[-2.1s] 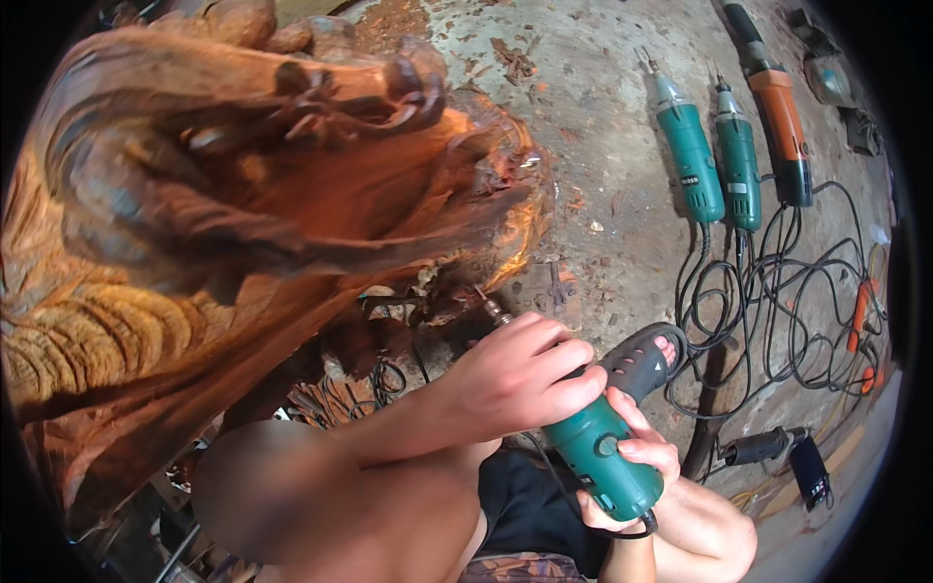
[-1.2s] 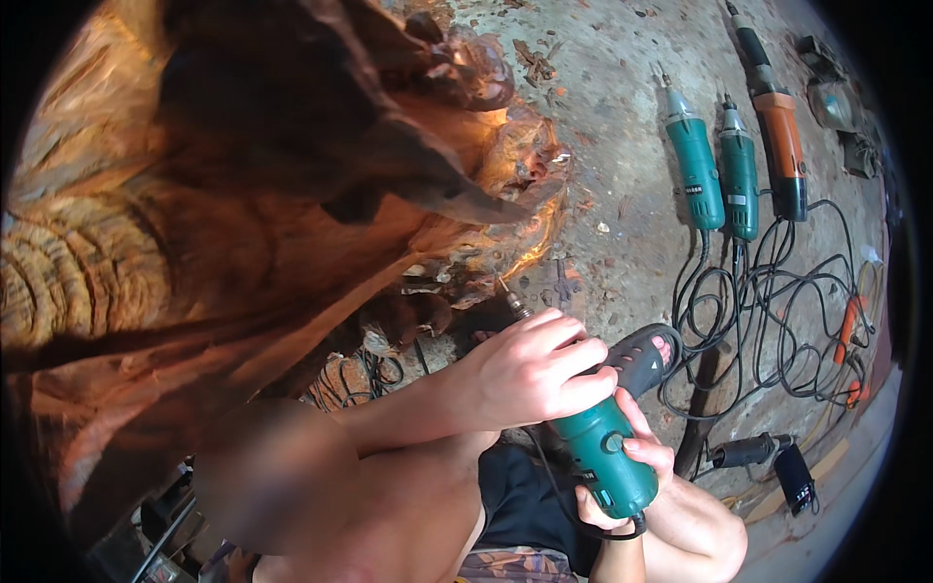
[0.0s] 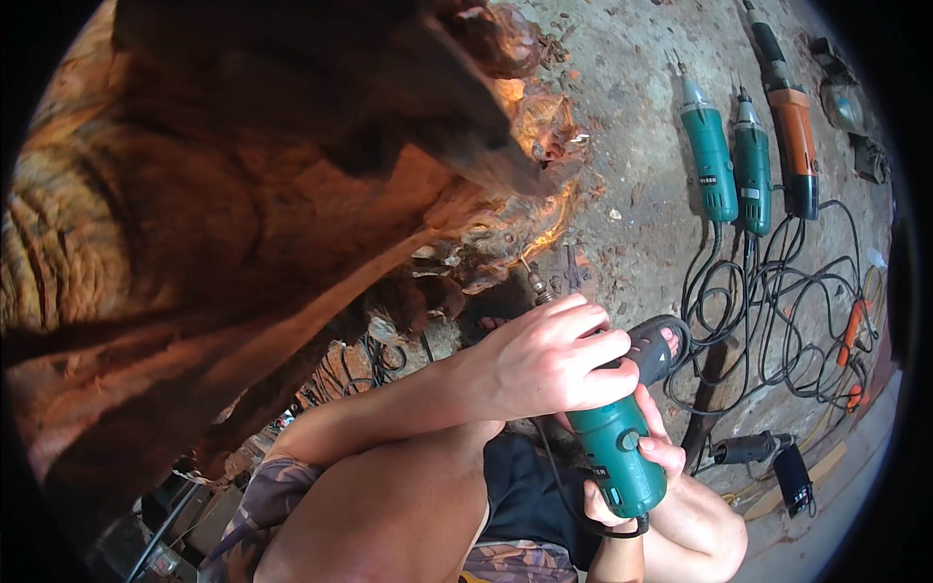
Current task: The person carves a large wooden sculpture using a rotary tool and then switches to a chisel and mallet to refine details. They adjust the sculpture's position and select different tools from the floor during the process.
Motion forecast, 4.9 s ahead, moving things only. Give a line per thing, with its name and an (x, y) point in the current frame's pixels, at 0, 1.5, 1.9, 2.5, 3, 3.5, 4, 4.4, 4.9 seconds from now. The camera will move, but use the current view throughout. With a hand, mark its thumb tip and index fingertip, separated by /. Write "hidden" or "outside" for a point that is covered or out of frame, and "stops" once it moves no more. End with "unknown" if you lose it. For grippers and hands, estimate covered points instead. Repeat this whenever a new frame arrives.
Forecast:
green rotary tool: (606, 433) (598, 432) (606, 428) (607, 429) (607, 420) (611, 421) (616, 421) (617, 412) (613, 424)
left hand: (592, 386)/(619, 369) (587, 377)/(608, 364) (595, 379)/(616, 364) (593, 380)/(614, 364) (593, 370)/(620, 354) (595, 371)/(624, 355) (602, 374)/(635, 356) (609, 364)/(642, 347) (608, 428)/(649, 426)
right hand: (570, 488)/(647, 409) (571, 493)/(634, 435) (568, 485)/(638, 427) (569, 489)/(644, 418) (564, 480)/(647, 414) (567, 484)/(655, 404) (567, 485)/(662, 396) (573, 479)/(658, 424) (630, 520)/(661, 460)

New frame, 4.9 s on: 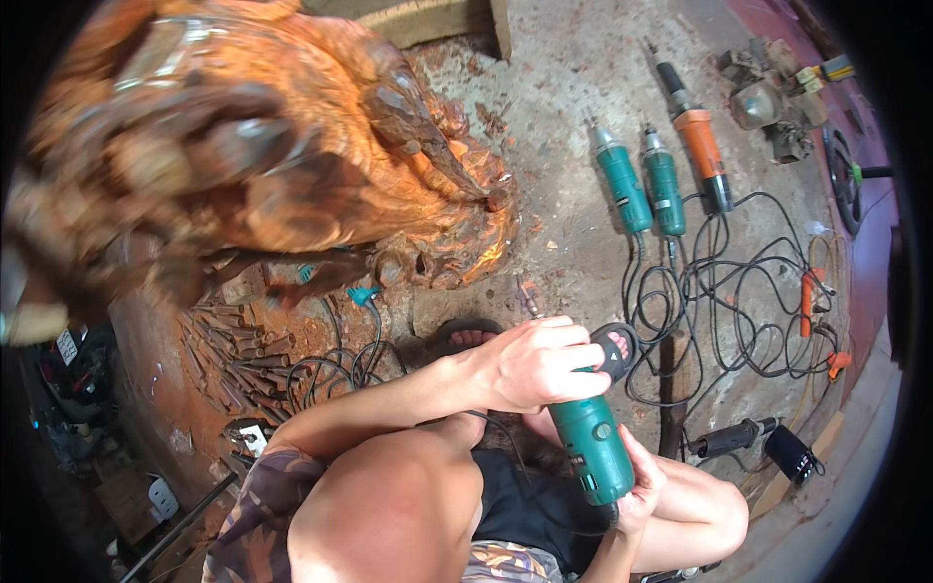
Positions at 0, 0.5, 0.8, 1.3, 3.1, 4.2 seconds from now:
green rotary tool: (583, 427) (500, 423) (314, 359) (263, 311) (294, 300) (294, 300)
carved wooden statue: (284, 168) (284, 168) (284, 168) (284, 168) (259, 247) (294, 133)
flat wood block: hidden (508, 371) (508, 371) (508, 371) (508, 371) (602, 317)
left hand: (566, 394)/(598, 379) (481, 427)/(506, 406) (293, 319)/(311, 306) (250, 282)/(257, 281) unknown
right hand: (611, 481)/(625, 423) (555, 468)/(547, 438) (623, 449)/(616, 423) (606, 460)/(610, 435) (568, 367)/(575, 331) (639, 303)/(644, 305)

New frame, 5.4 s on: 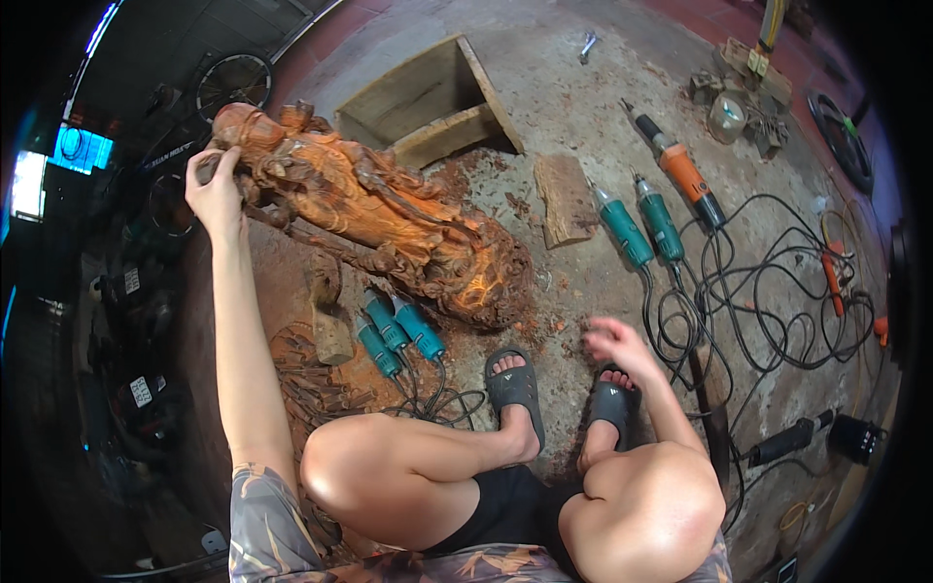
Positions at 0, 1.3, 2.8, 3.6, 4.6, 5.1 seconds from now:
carved wooden statue: (372, 216) (428, 264) (374, 395) (493, 339) (448, 258) (458, 254)
left hand: (233, 150)/(223, 152) (272, 252)/(243, 247) (332, 376)/(309, 383) (366, 472)/(338, 501) (318, 176)/(305, 162) (315, 181)/(300, 167)
right hand: (592, 339)/(591, 324) (613, 382)/(610, 364) (597, 381)/(591, 348) (622, 409)/(616, 383) (620, 322)/(608, 322) (607, 320)/(607, 324)

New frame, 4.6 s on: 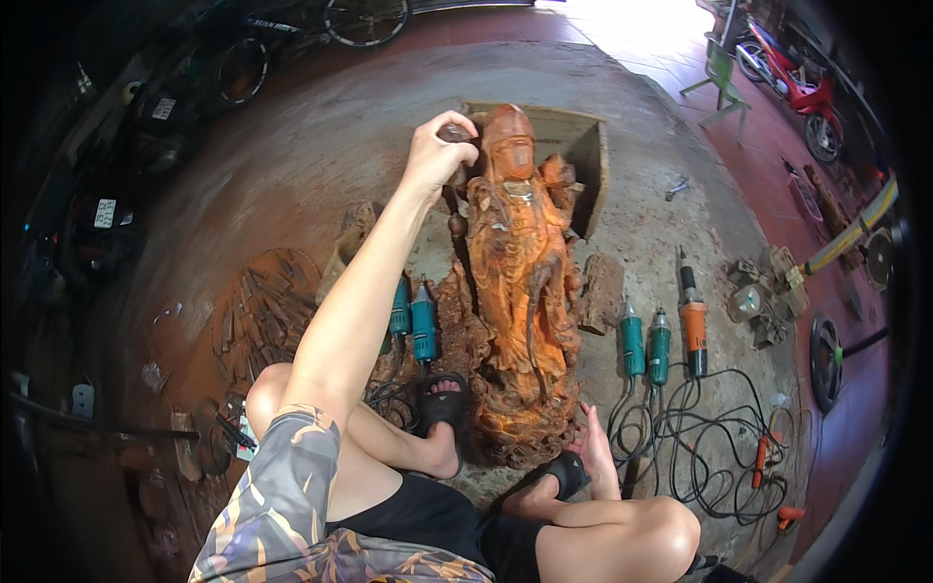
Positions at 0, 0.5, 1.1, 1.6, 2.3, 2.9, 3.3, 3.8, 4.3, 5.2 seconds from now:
carved wooden statue: (515, 289) (516, 290) (519, 315) (516, 307) (530, 290) (525, 303) (526, 300) (521, 302) (525, 305) (526, 321)
flat wood block: (599, 293) (599, 293) (599, 293) (599, 293) (599, 293) (599, 293) (599, 293) (599, 293) (613, 297) (638, 280)
open wooden box: (536, 168) (536, 168) (536, 168) (536, 168) (520, 162) (532, 198) (531, 210) stops
left hand: (472, 157)/(471, 137) (469, 159)/(467, 139) (486, 173)/(484, 155) (473, 185)/(470, 169) (498, 200)/(496, 178) (495, 200)/(496, 185) (495, 191)/(497, 180) (495, 191)/(497, 177) (498, 191)/(498, 177) (441, 314)/(443, 307)
right hand: (598, 408)/(582, 404) (581, 402)/(572, 405) (567, 447)/(572, 451) (676, 369)/(678, 355) (587, 181)/(609, 171) (623, 230)/(626, 197) (621, 298)/(646, 276) (637, 333)/(648, 310) (605, 361)/(603, 337) (644, 476)/(655, 454)

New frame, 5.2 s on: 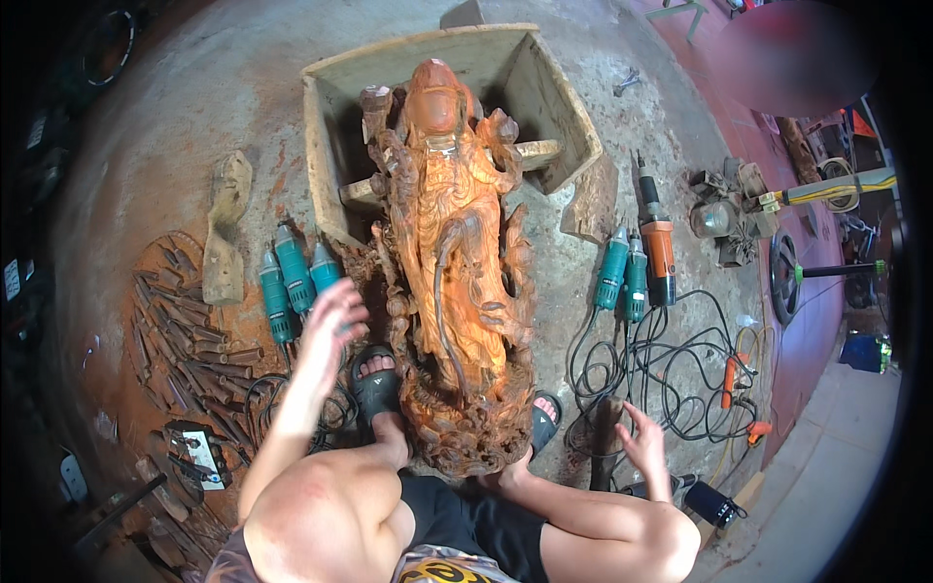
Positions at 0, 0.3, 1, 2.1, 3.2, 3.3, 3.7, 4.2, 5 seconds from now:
left hand: (347, 302)/(350, 282) (391, 343)/(397, 336) (392, 333)/(401, 334) (385, 403)/(385, 366) (359, 404)/(357, 393) (358, 414)/(355, 401) (358, 344)/(362, 319) (405, 314)/(427, 318) (397, 324)/(430, 327)
right hand: (619, 428)/(628, 403) (588, 445)/(620, 419) (578, 457)/(588, 438) (520, 466)/(538, 403) (518, 465)/(535, 402) (521, 459)/(537, 401) (522, 465)/(539, 411) (526, 471)/(541, 425) (537, 463)/(547, 415)

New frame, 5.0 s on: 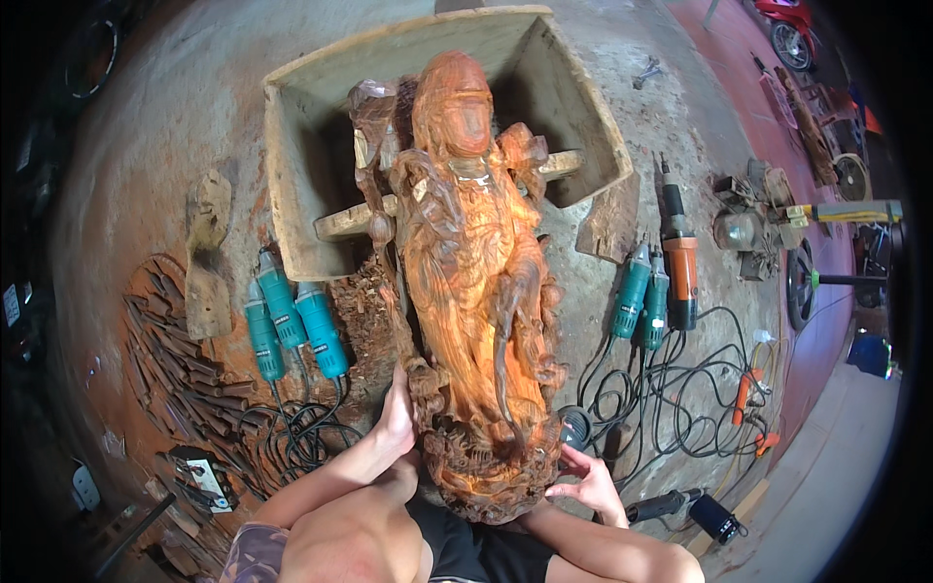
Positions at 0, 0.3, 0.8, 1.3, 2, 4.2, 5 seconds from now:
carved wooden statue: (474, 291) (463, 301) (464, 327) stops
wooden club mallet: (612, 445) (612, 445) (612, 455) (612, 464) (627, 482) (629, 442) (620, 437)
left hand: (396, 360)/(432, 357) (390, 341)/(429, 343) (397, 333)/(428, 334) (339, 380)/(354, 377) (355, 363)/(359, 347) unknown
right hand: (546, 494)/(557, 443) (541, 497)/(552, 449) (618, 455)/(647, 436) (617, 485)/(626, 465) (602, 498)/(617, 491) (587, 469)/(605, 447) (581, 465)/(597, 444)

